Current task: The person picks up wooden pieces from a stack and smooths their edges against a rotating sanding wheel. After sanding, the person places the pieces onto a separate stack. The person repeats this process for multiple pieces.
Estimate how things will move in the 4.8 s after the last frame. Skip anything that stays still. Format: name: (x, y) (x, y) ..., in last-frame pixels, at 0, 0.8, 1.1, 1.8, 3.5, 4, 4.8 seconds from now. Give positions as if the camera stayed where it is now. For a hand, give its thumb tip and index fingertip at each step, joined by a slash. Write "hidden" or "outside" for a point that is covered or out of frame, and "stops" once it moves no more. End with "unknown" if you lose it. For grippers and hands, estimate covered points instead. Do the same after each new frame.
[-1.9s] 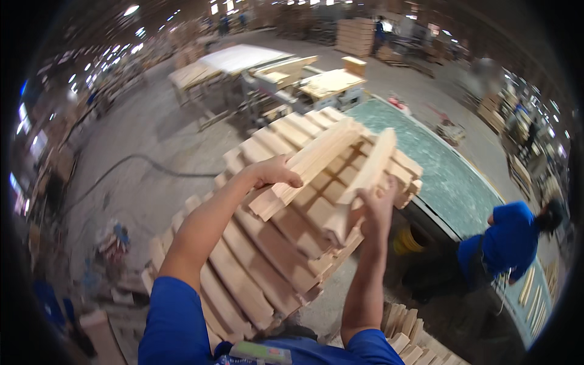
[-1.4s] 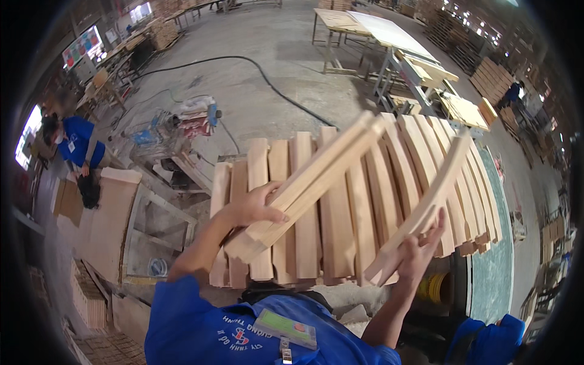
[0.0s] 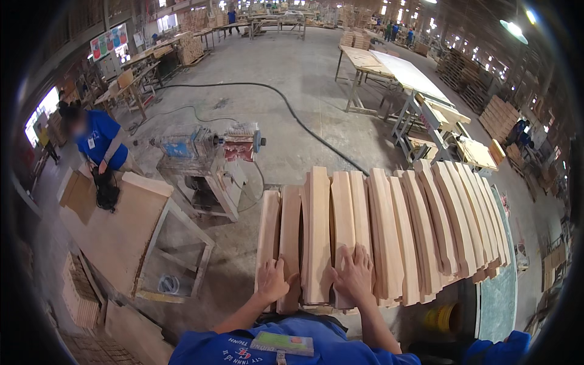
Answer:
curved light wooden piece: (343, 233) (348, 226) (348, 226) (353, 239) stops
left hand: (295, 276)/(281, 256) (280, 273)/(257, 250) (280, 273)/(258, 251) (250, 281)/(251, 266) (147, 213)/(137, 211) (147, 213)/(137, 211) (143, 208)/(134, 207)
right hand: (332, 270)/(346, 247) (332, 280)/(346, 256) (331, 276)/(346, 253) (293, 277)/(308, 257) (218, 223)/(224, 218) (212, 216)/(218, 215) (170, 186)/(173, 183)

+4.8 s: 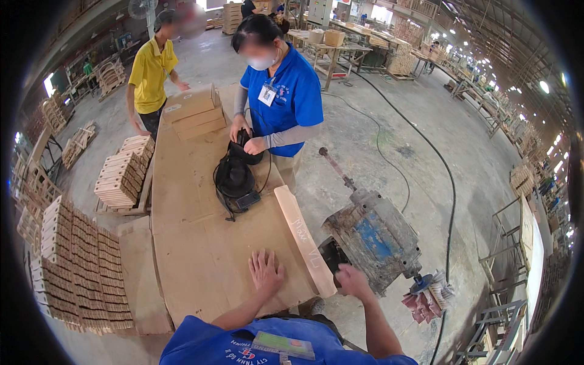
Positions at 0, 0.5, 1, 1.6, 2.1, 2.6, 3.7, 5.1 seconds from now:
left hand: (284, 264)/(273, 248) (280, 242)/(269, 229) (280, 247)/(268, 233) (278, 247)/(265, 235) (279, 247)/(267, 233) (271, 240)/(261, 226) (273, 262)/(268, 246) (281, 260)/(272, 244)
right hand: (338, 277)/(341, 268) (329, 194)/(329, 181) (326, 165)/(331, 145) (322, 173)/(324, 157) (289, 153)/(290, 134) (336, 298)/(337, 294) (383, 298)/(380, 301) (354, 310)/(347, 314)

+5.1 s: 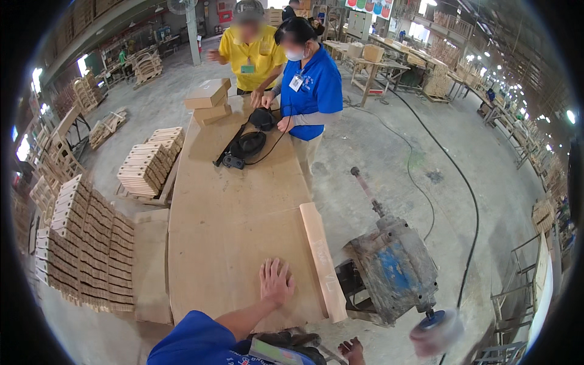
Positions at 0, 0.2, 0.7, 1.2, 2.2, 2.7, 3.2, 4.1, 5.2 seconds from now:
left hand: (293, 278)/(287, 261) (293, 277)/(287, 261) (299, 301)/(295, 289) (331, 363)/(335, 355) outside outside outside outside outside
right hand: (357, 335)/(349, 337) (353, 341)/(349, 343) (341, 363)/(341, 361) outside outside outside stops

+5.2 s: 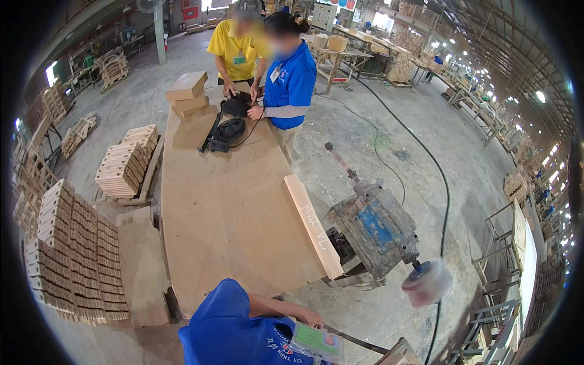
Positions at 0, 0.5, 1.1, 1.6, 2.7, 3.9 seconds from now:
curved wooden piece with oval slots: hidden hidden outside outside outside (387, 318)
left hand: (310, 342)/(320, 333) (311, 343)/(321, 333) (311, 334)/(310, 329) (331, 349)/(337, 341) (320, 342)/(321, 336) (394, 316)/(393, 322)
right hand: (325, 343)/(322, 344) (325, 343)/(321, 346) (342, 347)/(341, 345) outside outside (364, 342)/(365, 333)

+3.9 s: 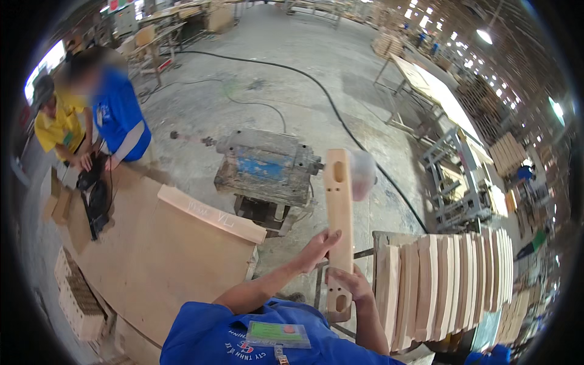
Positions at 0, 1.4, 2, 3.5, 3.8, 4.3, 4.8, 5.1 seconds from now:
curved wooden piece with oval slots: (340, 233) (353, 182) (353, 184) (353, 199) (347, 231) (356, 221) (350, 222) (351, 221)
left hand: (340, 233)/(345, 236) (372, 197)/(372, 176) (367, 200)/(369, 180) (377, 206)/(377, 186) (362, 235)/(354, 210) (370, 204)/(364, 200) (370, 215)/(373, 206) (369, 215)/(372, 204)
right hand: (337, 272)/(332, 263) (346, 213)/(369, 203) (344, 217)/(364, 208) (370, 221)/(351, 217) (358, 269)/(336, 266) (349, 257)/(347, 243) (338, 265)/(343, 249) (338, 264)/(342, 249)

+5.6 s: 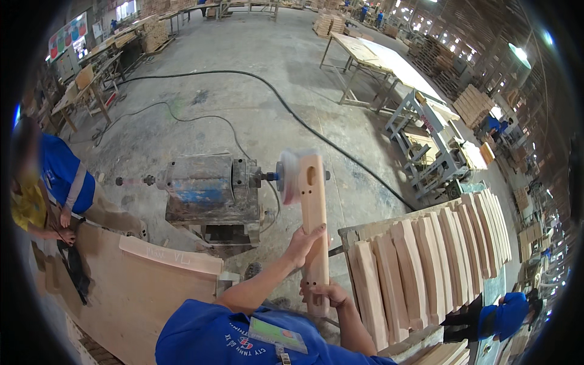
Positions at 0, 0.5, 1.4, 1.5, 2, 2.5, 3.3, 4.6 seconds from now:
curved wooden piece with oval slots: (315, 233) (312, 232) (308, 180) (304, 187) (304, 183) (315, 197) (303, 176) (312, 220)
left hand: (325, 226)/(320, 220) (327, 253)/(331, 250) (331, 190)/(329, 174) (326, 192)/(324, 176) (312, 195)/(311, 178) (332, 207)/(332, 188) (310, 191)/(306, 175) (319, 209)/(323, 200)
right hand: (310, 289)/(303, 279) (340, 288)/(344, 260) (322, 206)/(305, 207) (321, 207)/(301, 206) (301, 226)/(319, 198) (318, 230)/(304, 227) (299, 216)/(315, 188) (309, 263)/(320, 238)

